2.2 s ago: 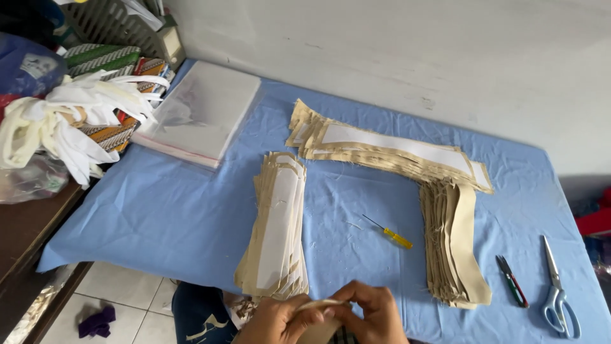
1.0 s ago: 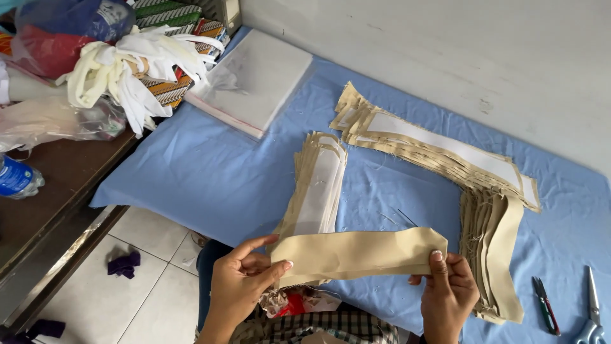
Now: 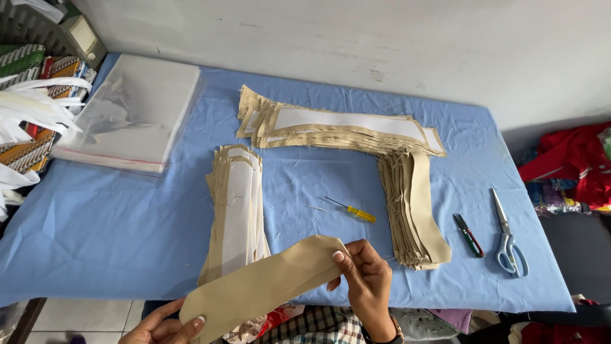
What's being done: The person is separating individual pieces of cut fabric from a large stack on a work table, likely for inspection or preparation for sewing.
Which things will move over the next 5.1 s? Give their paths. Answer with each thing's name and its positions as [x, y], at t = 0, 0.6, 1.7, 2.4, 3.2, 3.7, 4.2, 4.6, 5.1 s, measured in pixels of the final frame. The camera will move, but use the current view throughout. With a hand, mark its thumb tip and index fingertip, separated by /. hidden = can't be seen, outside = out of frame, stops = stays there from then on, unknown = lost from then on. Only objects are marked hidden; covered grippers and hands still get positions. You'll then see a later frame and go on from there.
beige fabric collar piece: [265, 285] [277, 283] [279, 282] [291, 290] [295, 303] [290, 306] [285, 307] [295, 311] [285, 311]
yellow-handled screwdriver: [354, 211] [354, 211] [327, 282] [318, 295] [317, 308] [318, 305] [319, 302] [320, 306] [311, 305]
left hand: [200, 320]/[186, 299] [223, 308]/[204, 276] [255, 268]/[260, 256] [292, 283]/[290, 283] [291, 288]/[256, 323] [288, 289]/[274, 315] [292, 292]/[293, 287] [305, 293]/[297, 310] [283, 288]/[286, 299]
right hand: [337, 253]/[339, 263] [334, 266]/[336, 276] [333, 291]/[331, 285] [319, 300]/[318, 296] [318, 307]/[314, 307] [310, 312]/[307, 312] [325, 308]/[321, 299] [325, 312]/[320, 308] [319, 312]/[315, 306]

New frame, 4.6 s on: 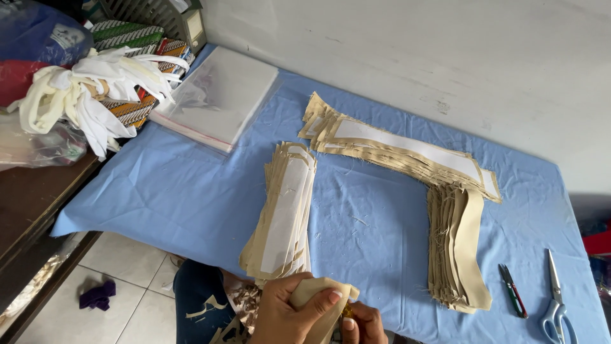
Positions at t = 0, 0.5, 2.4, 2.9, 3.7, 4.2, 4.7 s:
beige fabric collar piece: [325, 308] [314, 305] hidden [537, 211] [468, 248] stops
beige fabric collar piece: [285, 215] [285, 215] [285, 215] [285, 215] [285, 215] [297, 225] [301, 239]
yellow-handled screwdriver: [347, 312] [338, 308] [392, 240] stops
left hand: [340, 291]/[328, 305] [320, 281]/[319, 294] unknown
right hand: [351, 318]/[344, 314] [345, 316]/[340, 311] [374, 330]/[364, 330] [537, 265]/[535, 262] [476, 286]/[486, 281] [312, 281]/[318, 261] [338, 290]/[322, 287]

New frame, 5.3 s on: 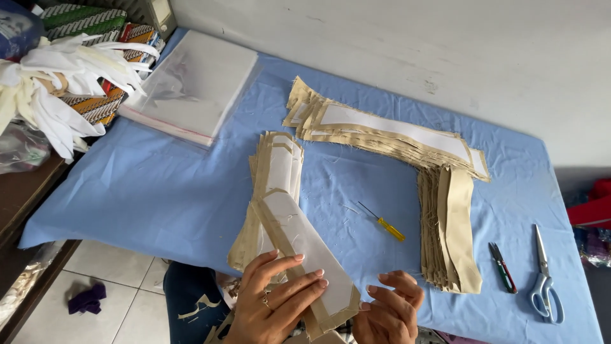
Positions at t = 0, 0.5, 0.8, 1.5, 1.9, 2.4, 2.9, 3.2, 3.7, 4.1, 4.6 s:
beige fabric collar piece: [304, 253] [304, 254] [303, 253] [296, 250] [302, 251] [326, 307] [336, 302] [326, 291] [327, 294] [327, 294] [329, 299]
left hand: [320, 290]/[323, 284] [320, 292]/[326, 284] [319, 291]/[329, 286] [339, 295]/[342, 286] [348, 287]/[358, 270] [341, 321]/[331, 321] [327, 276]/[343, 295] [310, 264]/[312, 292] [316, 262]/[312, 297] [333, 279]/[335, 289] [334, 288]/[345, 274]
right hand: [357, 299]/[364, 308] [360, 299]/[359, 302] [355, 293]/[346, 299] [345, 337]/[360, 292] [353, 281]/[351, 267] [359, 294]/[347, 306] [363, 267]/[351, 291] [350, 260]/[354, 285] [351, 261]/[344, 270] [345, 259]/[339, 271] [336, 253]/[334, 263]

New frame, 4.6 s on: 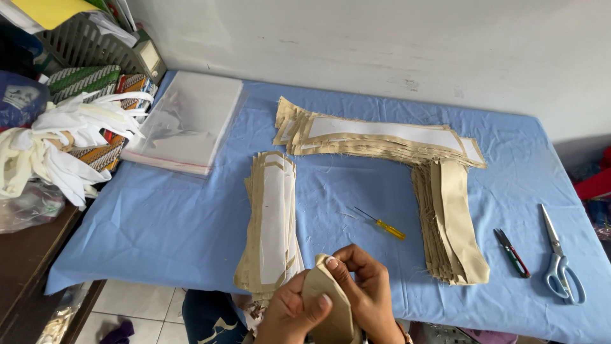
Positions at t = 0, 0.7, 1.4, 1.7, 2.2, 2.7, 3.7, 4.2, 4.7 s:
beige fabric collar piece: [329, 306] [329, 307] [319, 301] [320, 312] [320, 311] [318, 313] [335, 271] [352, 290] [335, 311]
left hand: [329, 294]/[341, 279] [322, 300]/[332, 270] [306, 280]/[316, 274] [325, 291]/[319, 265] [295, 275]/[297, 285] [282, 279]/[292, 275] [239, 319]/[247, 310] [345, 305]/[340, 275] [327, 296]/[341, 279]
right hand: [330, 260]/[330, 270] [323, 266]/[328, 279] [336, 278]/[341, 277] [332, 286]/[330, 288] [325, 288]/[327, 290] [329, 282]/[330, 289] [380, 248]/[398, 234] [355, 273]/[358, 277] [362, 292]/[344, 290]

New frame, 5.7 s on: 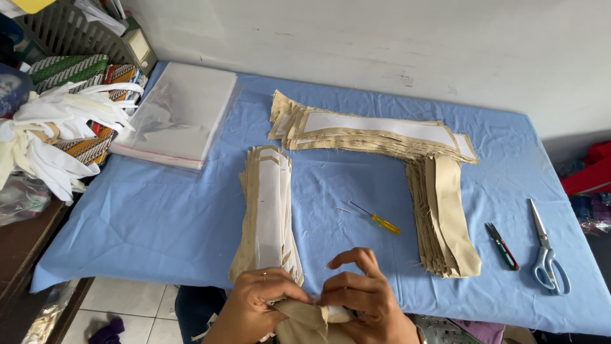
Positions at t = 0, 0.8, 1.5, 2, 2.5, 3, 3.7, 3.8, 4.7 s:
beige fabric collar piece: [307, 323] [322, 303] [319, 298] [312, 291] [318, 288] [320, 286] [299, 284] [292, 284] [307, 285]
yellow-handled screwdriver: [378, 220] [378, 220] [378, 220] [378, 220] [378, 220] [378, 220] [378, 220] [378, 220] [335, 283]
left hand: [293, 306]/[309, 304] [308, 284]/[293, 300] [300, 259]/[290, 288] [286, 264]/[295, 255] [294, 275]/[301, 278] [305, 275]/[306, 274] [297, 271]/[292, 270] [290, 268]/[287, 274] [300, 264]/[303, 258]
right hand: [326, 305]/[320, 305] [331, 275]/[329, 285] [328, 259]/[335, 284] [333, 250]/[319, 270] [336, 248]/[323, 268] [336, 248]/[325, 270] [346, 243]/[339, 246] [362, 226]/[376, 212] [348, 288]/[343, 282]

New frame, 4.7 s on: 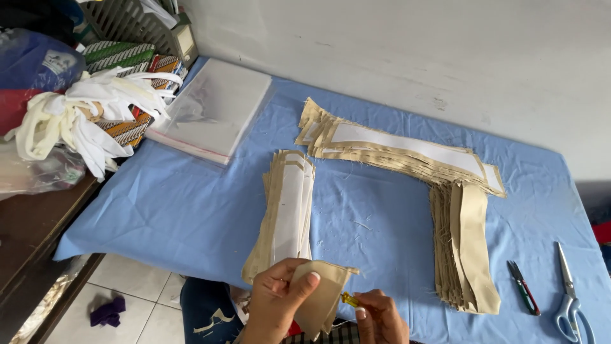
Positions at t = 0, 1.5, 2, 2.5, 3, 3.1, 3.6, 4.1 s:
beige fabric collar piece: [320, 296] [315, 308] [320, 309] [315, 311] [318, 314] [318, 313] [322, 316] [317, 316]
yellow-handled screwdriver: [347, 299] [348, 315] [347, 318] [341, 316] [342, 319] [343, 318] [350, 323] [344, 321]
left hand: [315, 274]/[319, 268] [326, 291]/[326, 290] [340, 298]/[315, 319] [322, 293]/[314, 303] [328, 292]/[310, 315] [328, 291]/[316, 308] [342, 304]/[328, 316] [331, 293]/[317, 318]
right hand: [360, 306]/[356, 299] [351, 318]/[351, 313] [347, 320]/[351, 322] [340, 319]/[346, 311] [338, 317]/[349, 338] [339, 316]/[341, 328] [344, 320]/outside [345, 318]/[350, 337]

